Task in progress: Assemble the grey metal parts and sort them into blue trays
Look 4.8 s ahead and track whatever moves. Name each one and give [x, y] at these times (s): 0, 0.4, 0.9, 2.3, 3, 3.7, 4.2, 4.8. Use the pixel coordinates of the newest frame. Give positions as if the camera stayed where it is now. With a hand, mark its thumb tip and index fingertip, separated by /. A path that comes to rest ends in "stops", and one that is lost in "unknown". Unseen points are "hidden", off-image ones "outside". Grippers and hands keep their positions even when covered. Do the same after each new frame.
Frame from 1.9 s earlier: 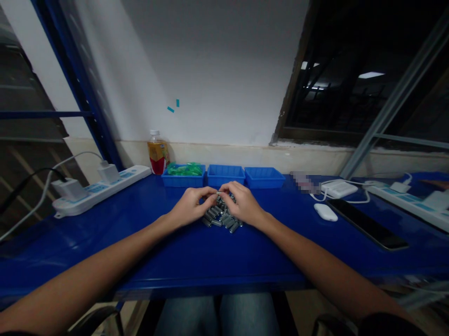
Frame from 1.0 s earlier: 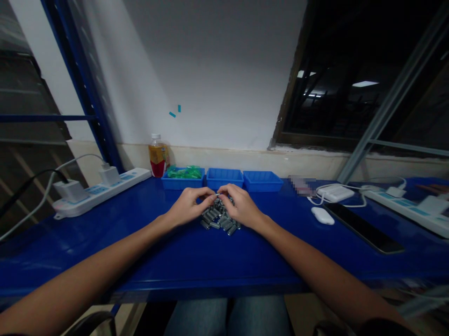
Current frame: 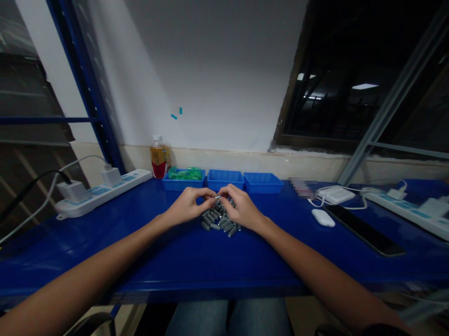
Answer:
left hand: [215, 200]/[217, 202] [215, 203]/[217, 207] [217, 203]/[218, 201] [216, 197]/[218, 200] [214, 194]/[216, 198] [202, 211]/[204, 211] [214, 200]/[213, 201] [215, 200]/[216, 200]
right hand: [222, 200]/[218, 198] [221, 200]/[220, 203] [221, 198]/[221, 204] [220, 198]/[222, 201] [219, 198]/[219, 193] [256, 182]/[256, 184] [229, 194]/[228, 190] [219, 199]/[218, 202]

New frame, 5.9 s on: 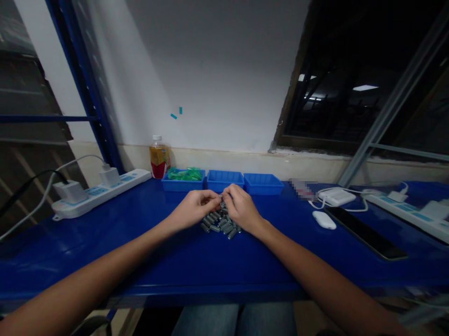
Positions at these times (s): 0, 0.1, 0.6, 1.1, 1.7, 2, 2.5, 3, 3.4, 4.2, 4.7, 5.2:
left hand: [221, 201]/[220, 207] [219, 204]/[220, 201] [216, 204]/[217, 204] [217, 200]/[217, 204] [216, 204]/[218, 201] [215, 198]/[216, 203] [210, 215]/[212, 212] [203, 208]/[206, 210] [213, 201]/[211, 201] [216, 203]/[219, 198] [215, 201]/[217, 199] [215, 205]/[220, 195]
right hand: [224, 194]/[223, 200] [224, 194]/[224, 201] [221, 196]/[224, 206] [222, 201]/[219, 201] [220, 199]/[221, 205] [221, 202]/[217, 197] [251, 181]/[251, 184] [257, 183]/[258, 185] [244, 185]/[245, 186] [221, 200]/[220, 202] [220, 201]/[218, 197] [222, 197]/[221, 200]

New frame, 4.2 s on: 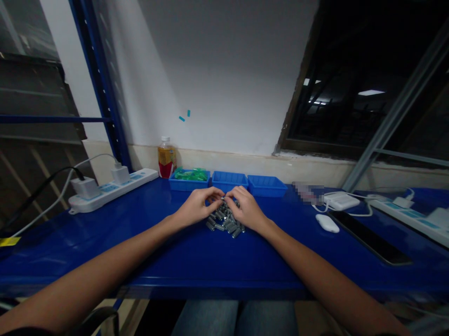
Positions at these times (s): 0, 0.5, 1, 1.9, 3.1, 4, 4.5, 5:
right hand: [226, 199]/[225, 202] [226, 201]/[224, 197] [228, 197]/[227, 200] [227, 198]/[226, 202] [227, 201]/[227, 206] [226, 200]/[224, 193] [228, 197]/[226, 198] [227, 198]/[224, 198]

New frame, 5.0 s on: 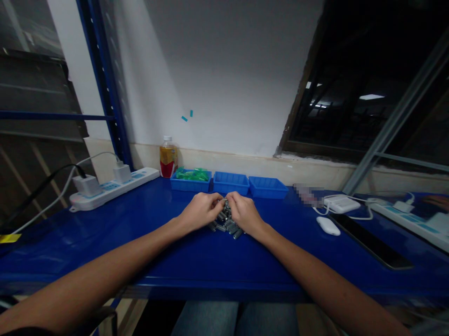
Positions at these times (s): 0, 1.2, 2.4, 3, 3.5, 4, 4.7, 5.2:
left hand: [224, 202]/[223, 206] [204, 214]/[206, 212] [221, 196]/[223, 197] [223, 198]/[225, 198] [210, 203]/[216, 204] [212, 197]/[219, 195] [208, 191]/[217, 188] [219, 188]/[218, 183]
right hand: [229, 199]/[225, 199] [264, 185]/[262, 188] [224, 202]/[224, 196] [227, 200]/[225, 197] [239, 181]/[240, 185] [235, 190]/[241, 185] [240, 188]/[241, 185] [220, 196]/[220, 192]

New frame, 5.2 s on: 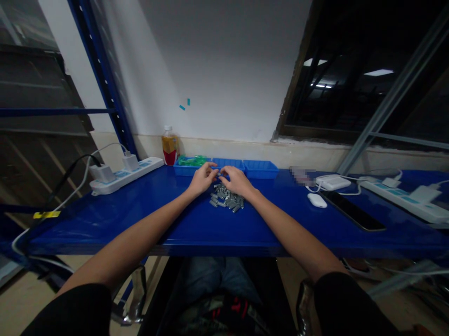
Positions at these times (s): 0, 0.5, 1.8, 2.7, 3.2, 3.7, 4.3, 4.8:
left hand: [218, 171]/[217, 167] [220, 172]/[220, 171] [215, 173]/[213, 179] [217, 172]/[217, 178] [217, 174]/[219, 174] [220, 177]/[221, 179] [219, 172]/[219, 178] [218, 172]/[219, 170]
right hand: [220, 178]/[220, 175] [222, 174]/[222, 173] [222, 180]/[222, 173] [220, 176]/[220, 174] [225, 169]/[228, 171] [319, 178]/[337, 180] [221, 180]/[219, 176] [221, 171]/[220, 175]

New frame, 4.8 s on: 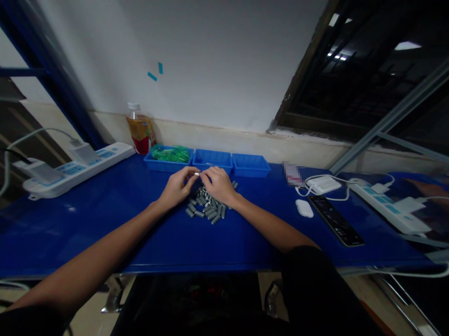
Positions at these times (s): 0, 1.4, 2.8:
small grey metal part: [199, 175] [228, 160] hidden
left hand: [197, 177]/[199, 172] [202, 189]/[207, 186] [203, 185]/[206, 179]
right hand: [200, 175]/[201, 177] [224, 161]/[226, 163] [206, 183]/[207, 184]

